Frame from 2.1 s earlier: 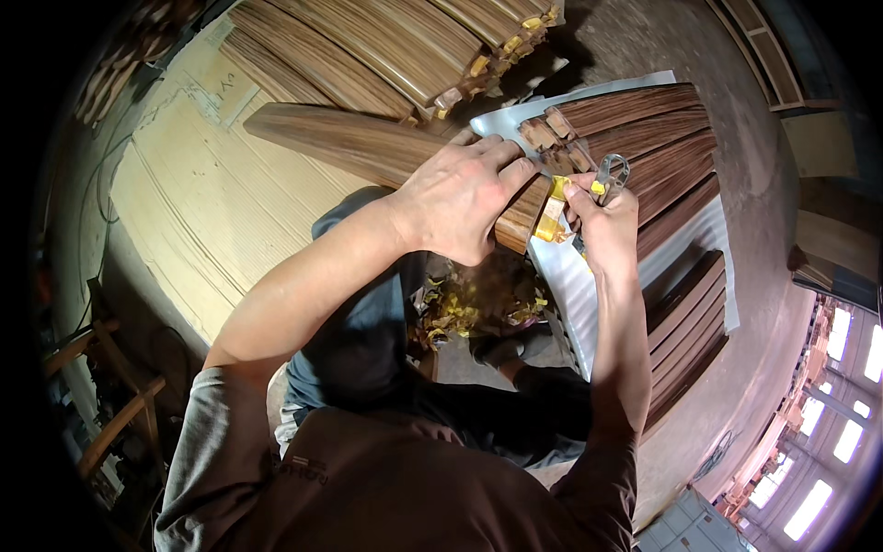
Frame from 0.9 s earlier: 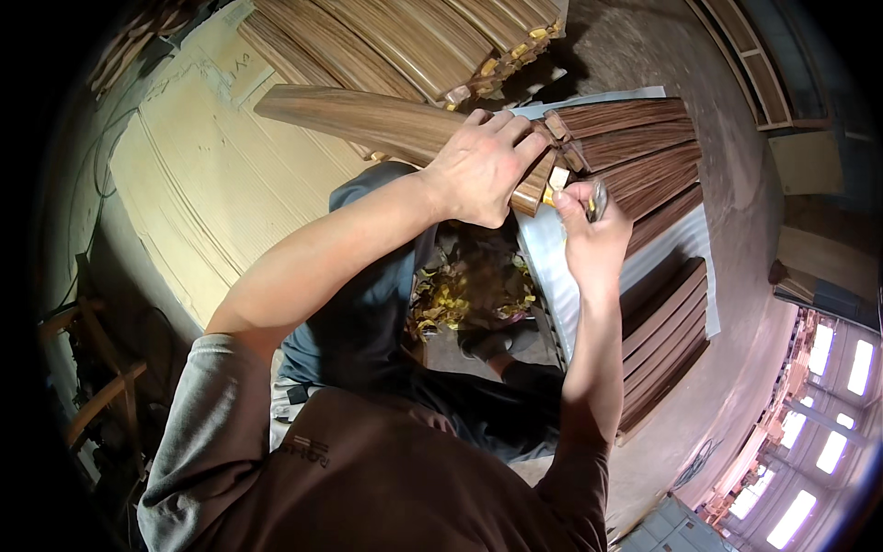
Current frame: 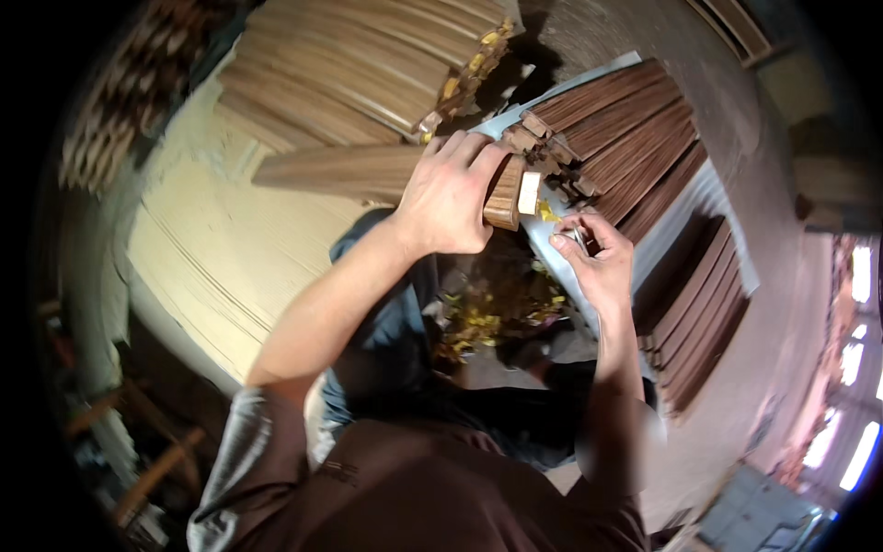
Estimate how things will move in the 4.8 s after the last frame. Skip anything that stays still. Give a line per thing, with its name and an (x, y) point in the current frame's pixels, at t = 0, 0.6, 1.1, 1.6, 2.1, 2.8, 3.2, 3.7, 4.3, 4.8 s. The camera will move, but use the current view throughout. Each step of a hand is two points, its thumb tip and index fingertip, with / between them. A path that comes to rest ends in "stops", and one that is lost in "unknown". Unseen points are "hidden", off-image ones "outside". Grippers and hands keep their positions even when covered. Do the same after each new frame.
curved wooden slat: (386, 174) (397, 176) (394, 175) (397, 174) (402, 169) (400, 168) (393, 174) (230, 112) (319, 52) (425, 169)
metal utility knife: (581, 240) (558, 222) (552, 231) (584, 193) (545, 208) (569, 220) (544, 233) (541, 236) (565, 263) (610, 313)
left hand: (488, 207)/(507, 152) (476, 212)/(506, 148) (478, 212)/(503, 152) (476, 213)/(504, 151) (476, 211)/(506, 150) (477, 211)/(504, 149) (472, 213)/(501, 150) (263, 58)/outside unknown
right hand: (559, 233)/(565, 223) (549, 224)/(555, 219) (525, 220)/(544, 211) (568, 187)/(574, 186) (526, 206)/(537, 204) (544, 200)/(534, 215) (526, 208)/(523, 220) (534, 230)/(528, 230) (541, 261)/(552, 247) (580, 299)/(600, 274)

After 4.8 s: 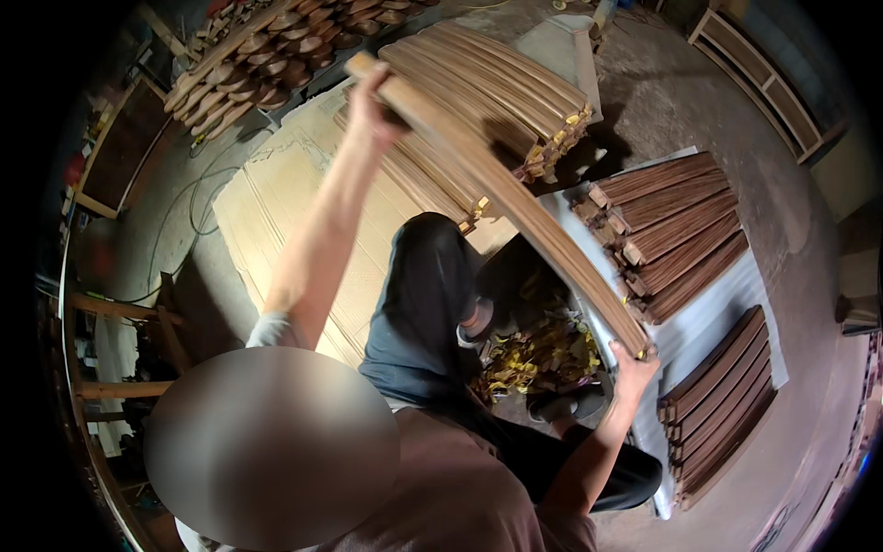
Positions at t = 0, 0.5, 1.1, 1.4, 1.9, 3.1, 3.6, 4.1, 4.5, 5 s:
curved wooden slat: (513, 200) (538, 203) (533, 180) (536, 188) (539, 190) (541, 195) (542, 196) (537, 194) (540, 196) (539, 189)
metal utility knife: (639, 359) (602, 340) (597, 330) (571, 326) (578, 325) (585, 330) (582, 327) (619, 332) (587, 338) (576, 318)
left hand: (398, 68)/(410, 78) (523, 152)/(526, 154) (547, 196)/(554, 203) (550, 209)/(556, 211) (555, 214)/(561, 214) (556, 216)/(568, 217) (555, 216)/(568, 218) (552, 214)/(567, 217) (552, 212)/(566, 216) (551, 208)/(567, 209)
right hand: (615, 341)/(635, 324) (598, 312)/(605, 312) (591, 309)/(587, 310) (572, 295)/(570, 295) (573, 299)/(574, 298) (581, 300)/(581, 307) (586, 299)/(580, 297) (619, 318)/(625, 319) (581, 319)/(584, 322) (582, 309)/(586, 292)

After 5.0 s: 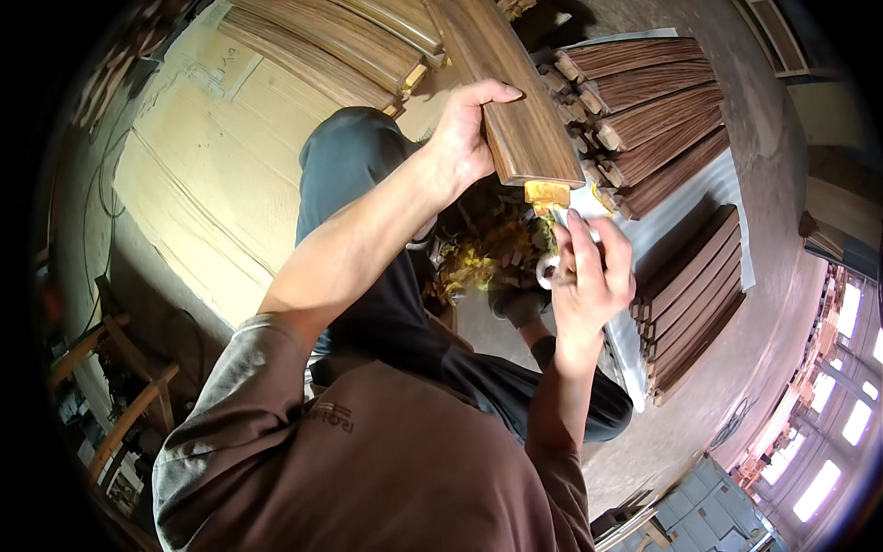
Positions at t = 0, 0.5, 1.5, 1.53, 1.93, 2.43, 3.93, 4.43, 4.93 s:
curved wooden slat: (494, 61) (493, 60) (497, 55) (497, 55) (494, 54) (494, 57) (491, 57) (561, 20) (822, 116)
metal utility knife: (557, 248) (598, 226) (574, 253) (572, 254) (582, 225) (584, 231) (550, 266) (541, 258) (697, 285)
left hand: (514, 89)/(535, 88) (513, 95)/(534, 89) (520, 88)/(537, 77) (520, 88)/(536, 78) (520, 89)/(537, 83) (521, 93)/(538, 83) (502, 96)/(506, 87) (519, 130)/(533, 73) (710, 242)/(727, 175)
right hand: (564, 232)/(574, 215) (579, 204)/(585, 199) (552, 239)/(550, 228) (554, 238)/(552, 227) (563, 195)/(558, 201) (565, 199)/(561, 203) (551, 264)/(559, 267) (544, 263)/(551, 257) (672, 280)/(744, 275)

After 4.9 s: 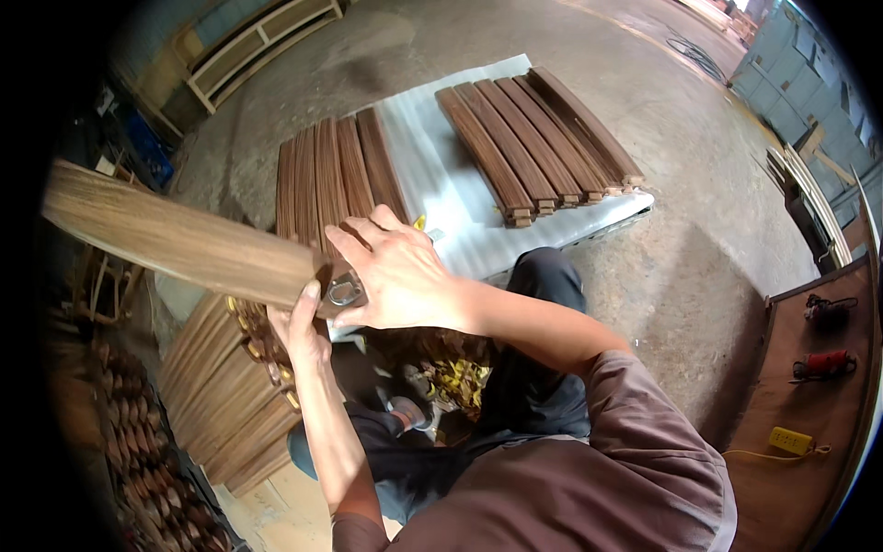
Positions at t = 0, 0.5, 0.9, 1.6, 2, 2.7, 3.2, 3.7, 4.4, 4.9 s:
curved wooden slat: (186, 246) (432, 120) (572, 156) (573, 130) (555, 116) (516, 151) stops
curved wooden slat: hidden hidden hidden hidden hidden (277, 459) (277, 459) (277, 459) (258, 464) (273, 428)
metal utility knife: (353, 286) (551, 224) (628, 254) (625, 190) (585, 173) (512, 184) (375, 253) (420, 252) (404, 258) (311, 360)
yellow tape strip: hidden hidden hidden hidden hidden hidden hidden hidden (277, 439) (291, 377)
left hand: (315, 285)/(286, 249) (420, 184)/(412, 169) (371, 296)/(370, 289) (419, 278)/(418, 262) (435, 239)/(431, 225) (471, 343)/(469, 341) (401, 321)/(394, 309) (316, 436)/(325, 436) (262, 453)/(268, 438) (274, 401)/(280, 390)
right hand: (352, 310)/(342, 230) (523, 249)/(539, 201) (607, 259)/(627, 244) (607, 199)/(624, 195) (587, 172)/(589, 171) (498, 192)/(501, 199) (368, 267)/(377, 266) (402, 263)/(416, 267) (388, 269)/(396, 277) (291, 377)/(297, 376)

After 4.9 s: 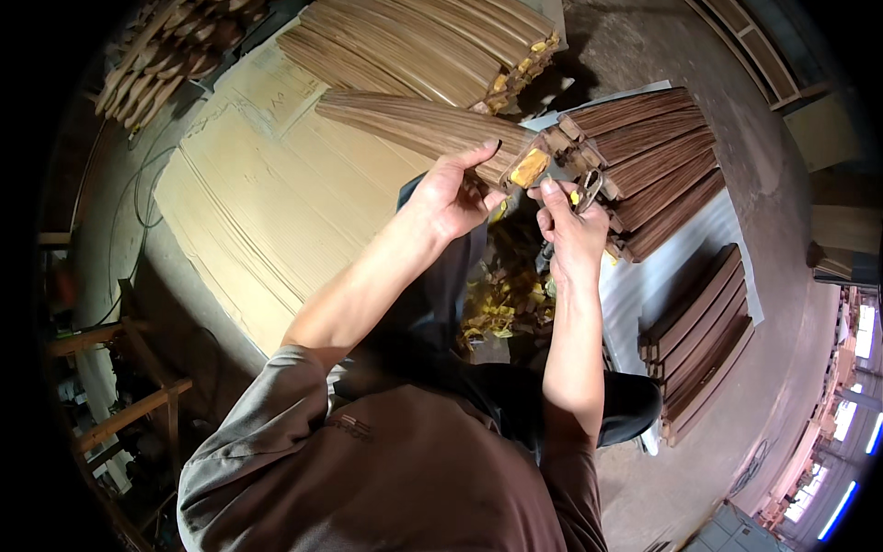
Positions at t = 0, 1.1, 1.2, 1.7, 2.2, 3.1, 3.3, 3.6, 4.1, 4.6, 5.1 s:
curved wooden slat: (428, 128) (377, 162) (377, 165) (386, 172) (379, 168) (375, 170) (372, 170) (374, 172) (384, 156) stops
metal utility knife: (574, 210) (511, 232) (538, 206) (566, 243) (533, 253) (487, 270) (479, 273) (520, 224) (537, 206) (535, 211) (570, 256)
yellow tape strip: (528, 167) (466, 221) (469, 227) (473, 232) (465, 235) (456, 240) (455, 241) (468, 234) (480, 208) (481, 216) (495, 229)
left hand: (491, 143)/(501, 146) (403, 161)/(441, 167) (402, 167)/(444, 169) (395, 187)/(456, 173) (392, 190)/(451, 173) (387, 197)/(446, 175) (386, 198)/(441, 174) (387, 200)/(440, 173) (399, 185)/(453, 151) (404, 191)/(456, 154) (408, 190)/(466, 155)
right hand: (547, 181)/(541, 183) (494, 211)/(491, 204) (515, 194)/(508, 196) (573, 227)/(574, 216) (517, 235)/(510, 228) (483, 247)/(469, 228) (480, 242)/(471, 228) (488, 219)/(489, 213) (507, 187)/(507, 188) (508, 200)/(509, 201) (530, 247)/(537, 245)

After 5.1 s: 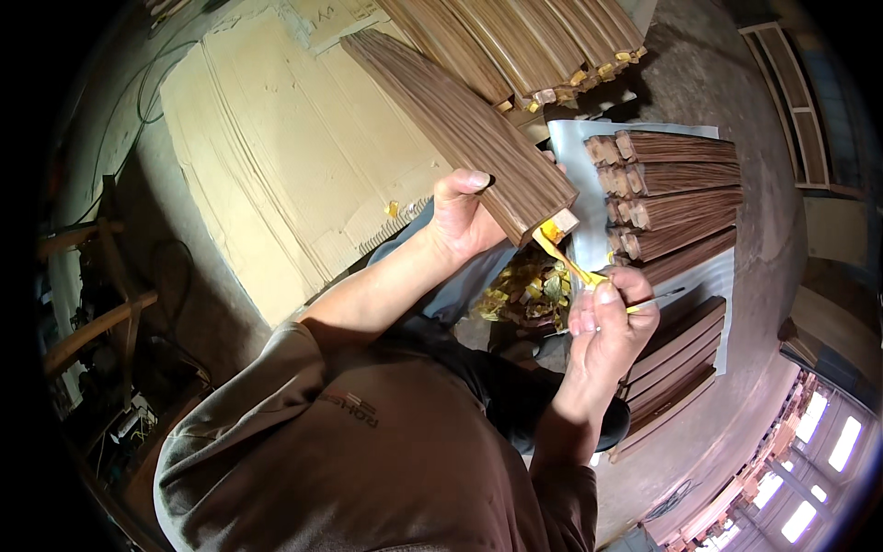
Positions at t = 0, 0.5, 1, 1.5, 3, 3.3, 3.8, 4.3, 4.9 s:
curved wooden slat: (458, 127) (459, 115) (441, 105) (438, 34) (511, 187) (492, 194) (472, 199) (464, 161) (450, 161)
metal utility knife: (628, 309) (611, 284) (589, 226) (627, 246) (593, 322) (591, 336) (580, 328) (530, 309) (563, 327)
left hand: (482, 177)/(545, 154) (480, 174)/(536, 144) (469, 131)/(529, 122) outside (518, 261)/(515, 229) (504, 223)/(508, 218) (475, 231)/(492, 219) (448, 166)/(498, 176) (477, 209)/(502, 205)
right hand: (594, 286)/(599, 285) (607, 285)/(614, 274) (576, 185)/(572, 179) (624, 216)/(615, 192) (574, 298)/(593, 293) (567, 319)/(579, 303) (552, 316)/(554, 310) (532, 298)/(545, 294) (590, 298)/(566, 292)

